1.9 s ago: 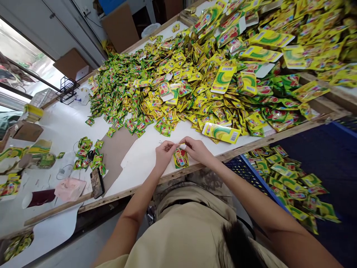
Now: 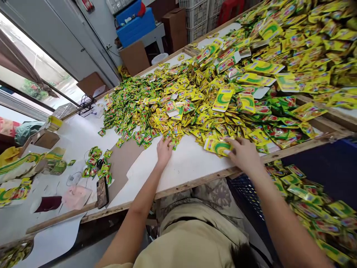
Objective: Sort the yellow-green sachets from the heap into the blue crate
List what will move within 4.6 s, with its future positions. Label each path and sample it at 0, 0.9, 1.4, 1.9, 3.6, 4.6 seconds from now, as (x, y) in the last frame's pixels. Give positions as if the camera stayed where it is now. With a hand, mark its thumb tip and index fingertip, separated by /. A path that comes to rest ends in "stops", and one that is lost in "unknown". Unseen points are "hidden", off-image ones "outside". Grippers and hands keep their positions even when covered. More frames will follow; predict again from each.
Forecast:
large yellow packet with green arc and barcode: (219, 147) (181, 158) (181, 158) (181, 158) (181, 158) (184, 161)
small green sachet: (172, 141) (163, 144) stops
small yellow-green sachets: hidden (192, 144) (178, 147) (181, 148) hidden (203, 145)
left hand: (172, 145)/(171, 139) (167, 148)/(159, 139) (173, 146)/(172, 147) (178, 151)/(175, 149) (183, 162)/(172, 149) (183, 159)/(185, 151)
right hand: (229, 150)/(226, 140) (197, 147)/(189, 142) (182, 150)/(183, 145) (187, 151)/(191, 147) unknown

